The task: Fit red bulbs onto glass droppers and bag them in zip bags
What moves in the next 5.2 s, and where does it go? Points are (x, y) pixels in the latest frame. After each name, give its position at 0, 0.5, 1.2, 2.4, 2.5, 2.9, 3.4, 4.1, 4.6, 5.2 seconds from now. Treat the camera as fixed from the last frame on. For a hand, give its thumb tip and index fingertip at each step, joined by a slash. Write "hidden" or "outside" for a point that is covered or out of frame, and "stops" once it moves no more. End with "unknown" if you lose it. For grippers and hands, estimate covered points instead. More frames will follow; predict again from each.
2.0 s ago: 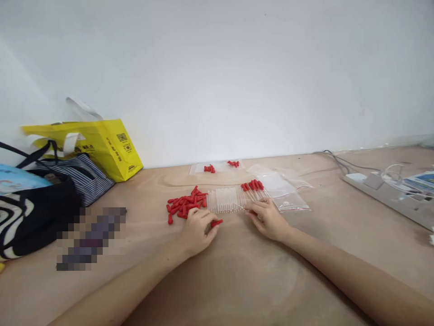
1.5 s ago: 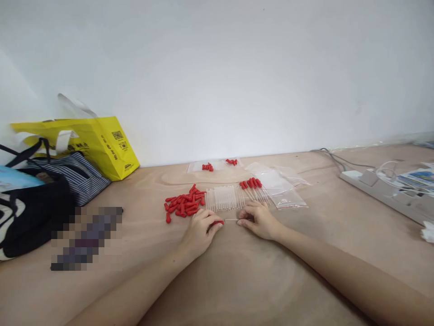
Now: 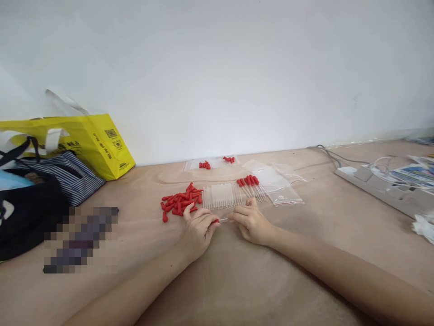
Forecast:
red rubber bulb: (216, 221) (216, 221) (215, 221) (240, 182) stops
glass dropper tube: (227, 219) (227, 219) (227, 220) (246, 190) (245, 190) hidden hidden hidden (246, 193) (246, 193)
red rubber bulb: hidden hidden hidden hidden hidden hidden hidden (200, 198) (218, 221) (220, 217)
glass dropper tube: hidden hidden hidden hidden hidden hidden hidden (238, 183) (237, 212) (234, 213)
left hand: (217, 221)/(219, 224) (219, 223)/(221, 221) (217, 221)/(220, 222) (206, 220)/(207, 214) (205, 218)/(205, 215) (189, 191)/(186, 193) (195, 184)/(189, 185) (205, 198)/(203, 198) (218, 223)/(220, 216) (218, 218)/(222, 218)
right hand: (236, 219)/(230, 223) (230, 219)/(226, 222) (230, 220)/(229, 221) (246, 186)/(250, 187) (245, 187)/(247, 189) (242, 193)/(244, 191) (240, 194)/(241, 190) (243, 190)/(243, 193) (250, 214)/(237, 213) (241, 216)/(236, 216)

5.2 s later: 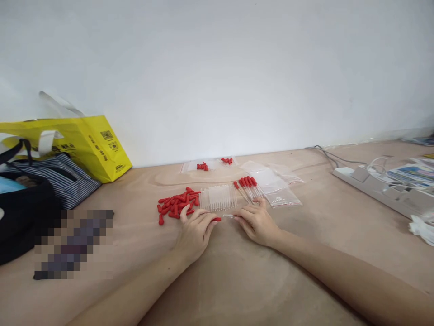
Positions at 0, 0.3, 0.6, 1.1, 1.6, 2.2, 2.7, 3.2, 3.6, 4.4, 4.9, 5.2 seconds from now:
red rubber bulb: (217, 219) (216, 220) (215, 220) (216, 224) (215, 226) (213, 227) (213, 230) (218, 228) (215, 226) (238, 183) stops
glass dropper tube: (231, 216) (228, 219) (228, 219) (228, 221) (226, 222) (227, 222) (227, 225) (228, 225) (226, 223) (242, 191) hidden hidden
left hand: (215, 221)/(219, 220) (214, 220)/(219, 220) (215, 221)/(218, 221) (216, 222)/(219, 224) (219, 224)/(219, 228) (219, 226)/(219, 227) (220, 229)/(220, 233) (221, 227)/(223, 229) (218, 224)/(222, 221) (208, 217)/(210, 213) (191, 205)/(189, 202) (184, 195)/(182, 196)
right hand: (239, 218)/(233, 218) (236, 221)/(230, 222) (236, 221)/(229, 221) (239, 221)/(230, 224) (232, 222)/(225, 225) (231, 221)/(227, 223) (232, 224)/(227, 227) (228, 224)/(224, 225) (228, 227)/(228, 226) (241, 189)/(248, 195) (239, 193)/(241, 193) (239, 194)/(240, 192)

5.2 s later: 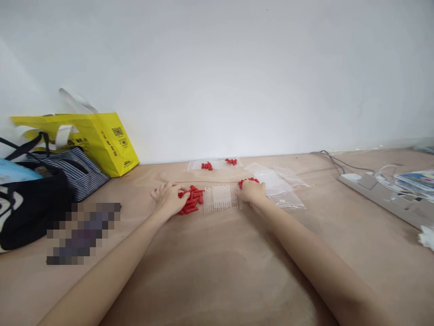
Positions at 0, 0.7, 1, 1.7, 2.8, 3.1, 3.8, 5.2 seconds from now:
red rubber bulb: (182, 194) (186, 187) (213, 225) (214, 221) (215, 228) (214, 223) (216, 226) (238, 185)
glass dropper tube: hidden (241, 191) (236, 208) (227, 219) (225, 225) (228, 221) (227, 224) (245, 197)
left hand: (189, 193)/(187, 193) (190, 193)/(191, 194) (214, 226)/(217, 223) (215, 223)/(217, 222) (220, 227)/(220, 231) (219, 228)/(216, 219) (219, 226)/(221, 227) (211, 219)/(213, 221)
right hand: (242, 194)/(243, 192) (242, 192)/(243, 194) (246, 214)/(235, 211) (237, 223)/(231, 223) (235, 225)/(226, 228) (234, 222)/(229, 224) (231, 225)/(227, 227) (254, 190)/(253, 192)

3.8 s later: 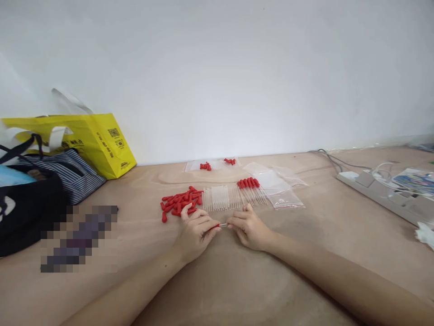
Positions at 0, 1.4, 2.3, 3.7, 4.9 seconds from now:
red rubber bulb: (216, 226) (237, 186) stops
glass dropper tube: (227, 225) (244, 197) stops
red rubber bulb: hidden hidden (185, 199) (213, 221) (216, 227)
left hand: (219, 227)/(221, 228) (211, 220)/(213, 222) (191, 199)/(190, 198) (212, 224)/(217, 223) (218, 228)/(218, 232)
right hand: (231, 225)/(227, 228) (253, 190)/(252, 191) (241, 194)/(240, 193) (240, 221)/(231, 220) (235, 226)/(226, 228)

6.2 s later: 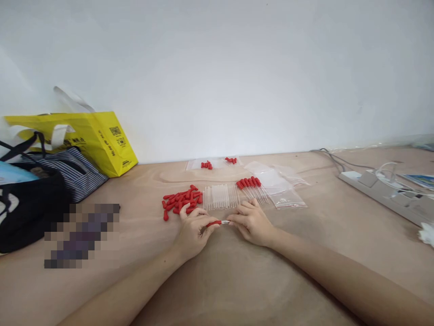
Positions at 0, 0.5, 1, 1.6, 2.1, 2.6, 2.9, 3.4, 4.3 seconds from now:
red rubber bulb: (214, 223) (235, 185) stops
glass dropper tube: (229, 222) (241, 193) (241, 191) (242, 191) hidden hidden hidden (245, 195) (245, 195)
glass dropper tube: hidden hidden hidden hidden hidden (236, 192) (238, 189) (232, 217) (232, 218)
left hand: (218, 224)/(220, 225) (211, 220)/(212, 208) (213, 222)/(213, 217) (213, 221)/(213, 222) unknown
right hand: (231, 223)/(227, 223) (242, 192)/(241, 191) (239, 189)/(240, 190) (242, 192)/(244, 194) (241, 194)/(242, 192) (237, 192)/(241, 194) (243, 195)/(245, 201) (244, 220)/(246, 221) (240, 216)/(242, 217)

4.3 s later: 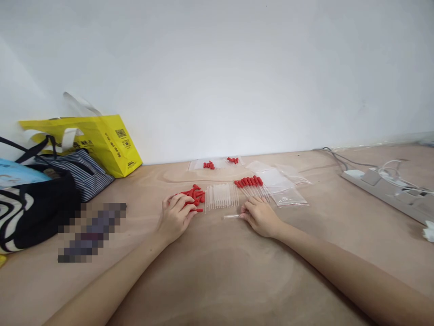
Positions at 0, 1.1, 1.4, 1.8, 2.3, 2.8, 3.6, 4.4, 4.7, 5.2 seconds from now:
red rubber bulb: (198, 211) (215, 216) (217, 218) (219, 220) (218, 221) (215, 220) (233, 188) (237, 183) (237, 183) hidden
glass dropper tube: (233, 216) (231, 214) (230, 217) (230, 219) (229, 219) (230, 217) (243, 194) hidden hidden hidden
left hand: (196, 211)/(197, 211) (217, 218)/(219, 216) (220, 217)/(221, 219) (221, 220)/(221, 224) (222, 221)/(221, 224) (224, 226)/(222, 214) (214, 214)/(215, 202) (203, 211)/(198, 214) (207, 214)/(204, 216) (208, 216)/(211, 216)
right hand: (242, 214)/(244, 215) (237, 217)/(232, 217) (237, 218)/(232, 219) (240, 218)/(233, 221) (236, 220)/(230, 223) (234, 219)/(230, 222) (243, 194)/(242, 198) (240, 186)/(242, 190) (240, 192)/(239, 192) (238, 189)/(239, 193)

